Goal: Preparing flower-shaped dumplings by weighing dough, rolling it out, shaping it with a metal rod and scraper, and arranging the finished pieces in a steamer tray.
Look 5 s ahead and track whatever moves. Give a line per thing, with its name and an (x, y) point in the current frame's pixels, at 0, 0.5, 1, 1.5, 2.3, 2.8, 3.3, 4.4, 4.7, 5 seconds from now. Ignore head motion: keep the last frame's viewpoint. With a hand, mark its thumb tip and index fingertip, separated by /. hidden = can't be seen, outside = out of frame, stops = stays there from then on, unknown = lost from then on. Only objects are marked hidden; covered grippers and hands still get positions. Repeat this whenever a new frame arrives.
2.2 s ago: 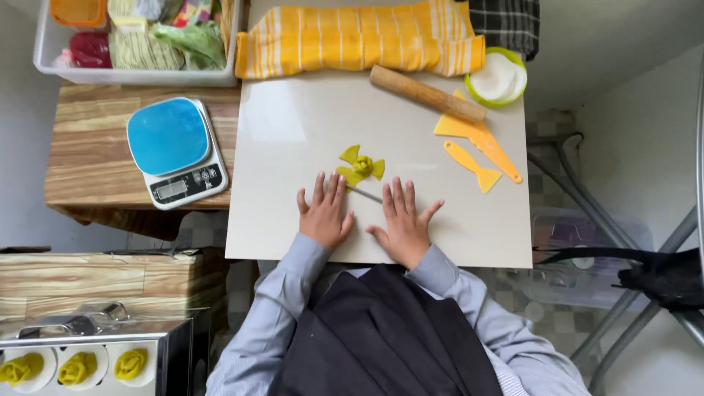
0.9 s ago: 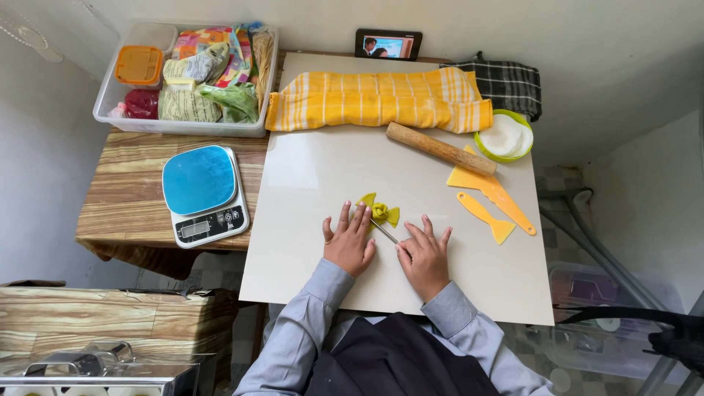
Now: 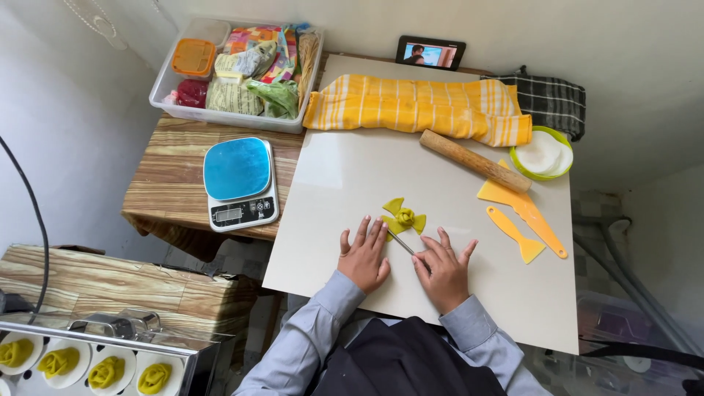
right hand: (414, 257)/(417, 259) (415, 258)/(419, 259) (423, 250)/(428, 246) (420, 255)/(429, 240) (426, 253)/(426, 252) (415, 267)/(413, 260) (419, 246)/(419, 242) (411, 253)/(411, 248) stops

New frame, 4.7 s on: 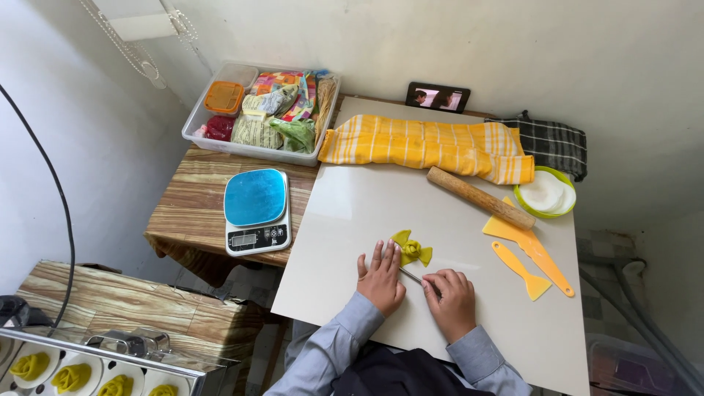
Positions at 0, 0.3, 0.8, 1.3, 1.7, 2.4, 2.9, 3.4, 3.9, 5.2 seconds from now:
thin metal rod: (412, 276) (409, 278) (415, 277) (413, 281) (417, 279) (415, 276) (417, 273) (415, 270) (414, 267) (452, 261)
left hand: (398, 282)/(397, 247) (392, 291)/(392, 257) (401, 276)/(399, 243) (393, 295)/(392, 259) (397, 282)/(396, 247) (400, 281)/(399, 245) (396, 291)/(399, 256) (390, 287)/(399, 250) (398, 280)/(403, 244) (372, 286)/(377, 269)
right hand: (425, 283)/(425, 278) (422, 287)/(420, 280) (428, 281)/(432, 261) (421, 286)/(432, 259) (423, 286)/(432, 261) (429, 283)/(427, 273) (428, 282)/(433, 286) (425, 282)/(430, 287) (426, 275)/(427, 277) (452, 260)/(456, 262)

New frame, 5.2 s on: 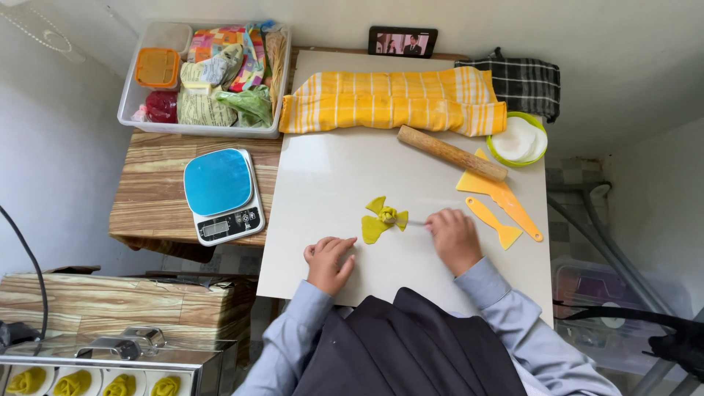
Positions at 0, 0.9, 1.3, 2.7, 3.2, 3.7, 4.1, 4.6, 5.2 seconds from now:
thin metal rod: (427, 224) (427, 192) stops
small orange plastic scraper: (493, 222) (493, 222) (484, 213) (344, 212) (344, 223) (358, 213) (405, 200) (468, 231) (494, 229)
right hand: (427, 224)/(431, 224) (473, 218)/(478, 208) (481, 221)/(486, 206) (334, 208)/(333, 206) (340, 227)/(337, 224) (349, 227)/(350, 220) (371, 207)/(361, 194) (460, 258)/(444, 244) (383, 241)/(387, 232)

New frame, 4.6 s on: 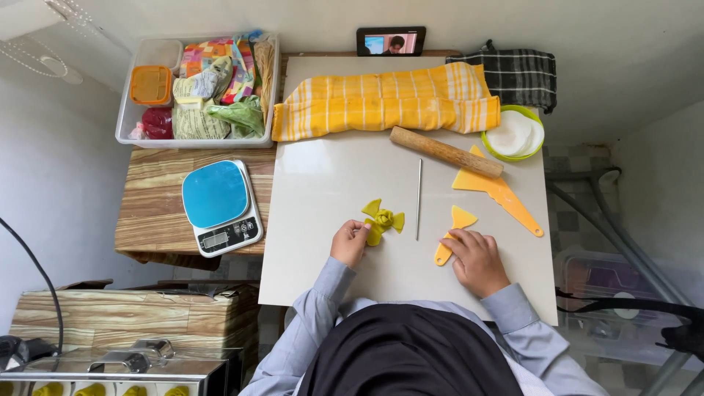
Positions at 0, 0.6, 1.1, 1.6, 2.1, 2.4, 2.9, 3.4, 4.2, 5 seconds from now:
thin metal rod: (419, 200) (419, 200) (419, 200) (419, 200) (419, 200) (419, 200) (419, 200) (419, 200) (419, 200) (434, 255)
left hand: (367, 227)/(368, 229) (364, 224)/(369, 226) (371, 221)/(371, 226) (371, 217)/(370, 223) (368, 216)/(369, 218) (370, 216)/(372, 218) (370, 216)/(373, 217) (375, 216)/(376, 217) (377, 241)/(376, 227) (375, 238)/(372, 226)
right hand: (459, 256)/(443, 243) (381, 243)/(385, 234) (386, 238)/(389, 235) (390, 234)/(392, 231) (390, 234)/(394, 232) (390, 232)/(395, 231) (392, 230)/(397, 230) (394, 226)/(401, 225) (416, 208)/(426, 197) (435, 265)/(450, 258)

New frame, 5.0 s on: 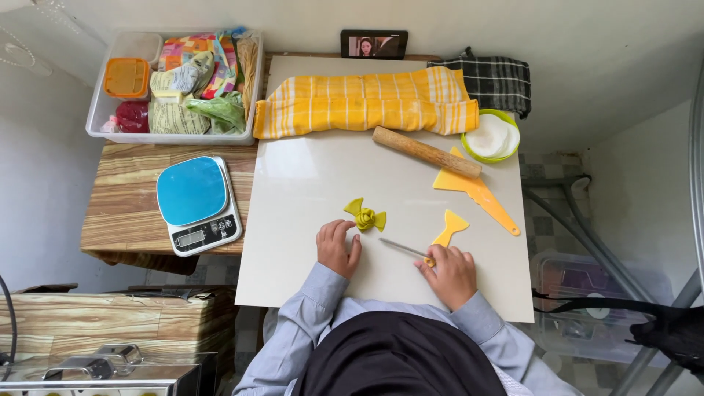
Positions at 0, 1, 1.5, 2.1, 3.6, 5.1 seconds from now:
thin metal rod: (414, 252) (375, 219) (375, 218) (376, 215) (373, 209) (378, 213)
left hand: (356, 237)/(353, 225) (365, 243)/(359, 244) (362, 244)/(358, 247) stops
right hand: (416, 264)/(430, 257) (373, 215)/(372, 194) (359, 236)/(377, 187) (359, 237)/(377, 184) (360, 239)/(366, 183) (367, 240)/(379, 186)

